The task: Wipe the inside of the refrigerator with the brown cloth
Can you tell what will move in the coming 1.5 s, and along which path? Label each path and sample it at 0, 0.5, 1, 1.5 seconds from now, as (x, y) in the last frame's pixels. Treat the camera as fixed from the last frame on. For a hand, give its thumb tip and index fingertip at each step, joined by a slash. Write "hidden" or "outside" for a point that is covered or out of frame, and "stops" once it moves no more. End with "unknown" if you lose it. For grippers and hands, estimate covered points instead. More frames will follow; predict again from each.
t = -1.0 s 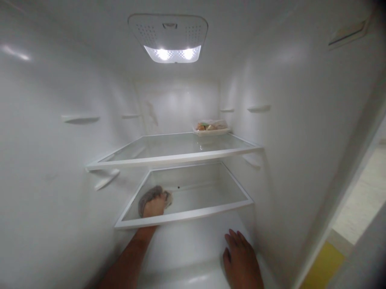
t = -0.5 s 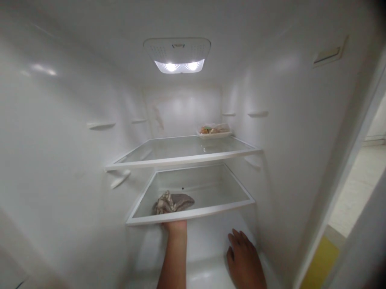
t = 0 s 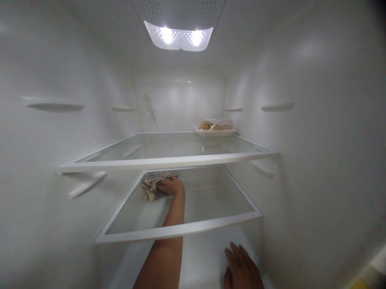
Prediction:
brown patterned cloth: (159, 185) (193, 181) (163, 183) (194, 180)
left hand: (172, 177)/(164, 174) (197, 191)/(199, 183) (176, 188)/(165, 182) (200, 187)/(194, 181)

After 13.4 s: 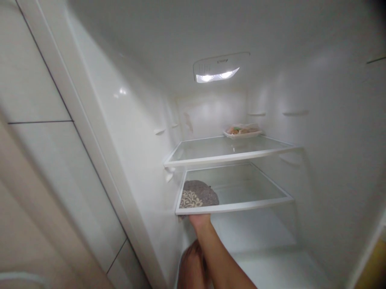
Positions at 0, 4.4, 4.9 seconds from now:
brown patterned cloth: (197, 197) (197, 206) (305, 245)
left hand: (203, 255)/(211, 242) (188, 205)/(189, 207) (187, 207)/(192, 211)
right hand: (203, 193)/(190, 191) (203, 204)/(195, 202) (283, 254)/(277, 233)

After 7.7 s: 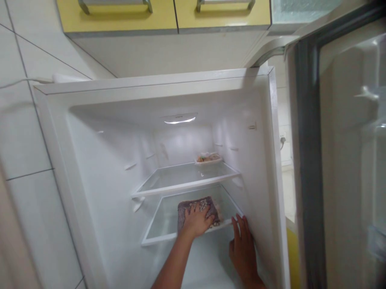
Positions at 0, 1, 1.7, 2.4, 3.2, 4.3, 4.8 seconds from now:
brown patterned cloth: (198, 214) (177, 214) (169, 214) (173, 200) (214, 193) (209, 212) (182, 224)
left hand: (214, 216)/(209, 206) (190, 217)/(186, 207) (178, 212)/(178, 207) (184, 197)/(182, 193) (225, 191)/(219, 186) (222, 215)/(215, 204) (192, 230)/(191, 215)
right hand: (237, 240)/(232, 219) (242, 239)/(233, 220) (241, 237)/(232, 219) (237, 233)/(232, 218) (236, 236)/(230, 217) (246, 246)/(238, 222) (246, 245)/(238, 222)

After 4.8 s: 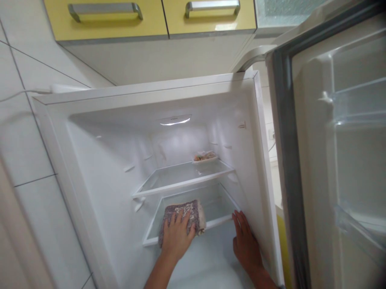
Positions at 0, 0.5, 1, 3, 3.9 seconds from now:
brown patterned cloth: (182, 221) (165, 224) (168, 220) hidden (213, 191)
left hand: (191, 225)/(190, 213) (171, 228)/(172, 216) (178, 221)/(177, 211) unknown
right hand: (243, 236)/(235, 216) (242, 236)/(233, 215) (238, 236)/(232, 214) (238, 230)/(234, 212) (239, 231)/(234, 212)

